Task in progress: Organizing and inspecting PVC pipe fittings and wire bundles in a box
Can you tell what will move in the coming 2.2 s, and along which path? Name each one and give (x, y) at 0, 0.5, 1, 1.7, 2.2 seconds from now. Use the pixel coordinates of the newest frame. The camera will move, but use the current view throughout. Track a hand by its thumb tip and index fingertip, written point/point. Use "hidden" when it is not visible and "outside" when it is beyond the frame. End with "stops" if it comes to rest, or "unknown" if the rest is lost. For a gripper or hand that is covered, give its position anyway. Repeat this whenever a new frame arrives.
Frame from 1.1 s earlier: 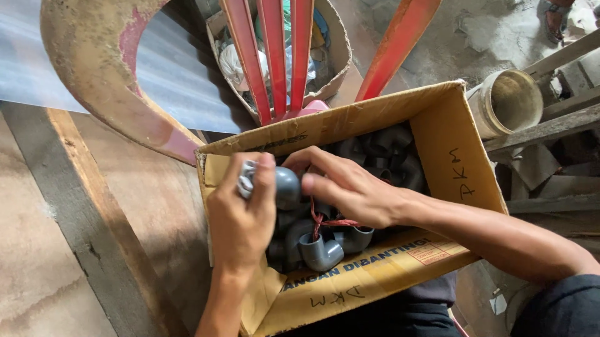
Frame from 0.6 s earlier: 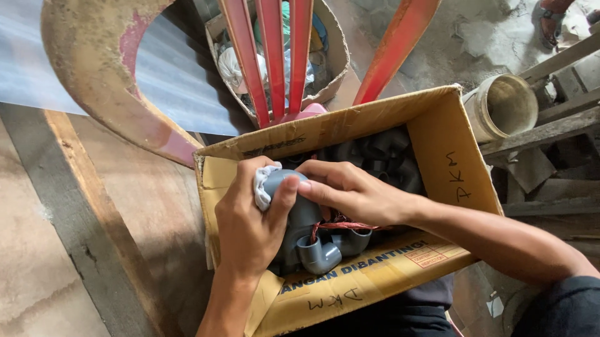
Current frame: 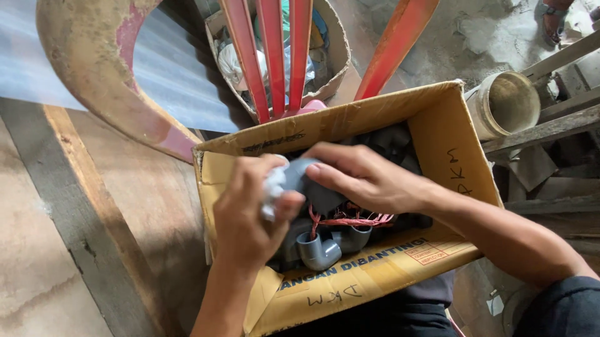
grey PVC elbow fitting: (305, 180) (303, 148) (303, 157) (318, 159) (325, 154)
small white rag: (273, 190) (276, 175) (264, 177) stops
red string bundle: (351, 221) (351, 221) (351, 221) (346, 223) (317, 197)
left hand: (292, 194)/(277, 162) (290, 170)/(275, 149) (314, 200)/(307, 172) (319, 219)/(305, 221) (269, 159)/(281, 156)
right hand: (313, 170)/(308, 179) (312, 160)/(311, 129) (309, 168)/(311, 135) (324, 158)/(307, 145) (346, 161)/(327, 144)

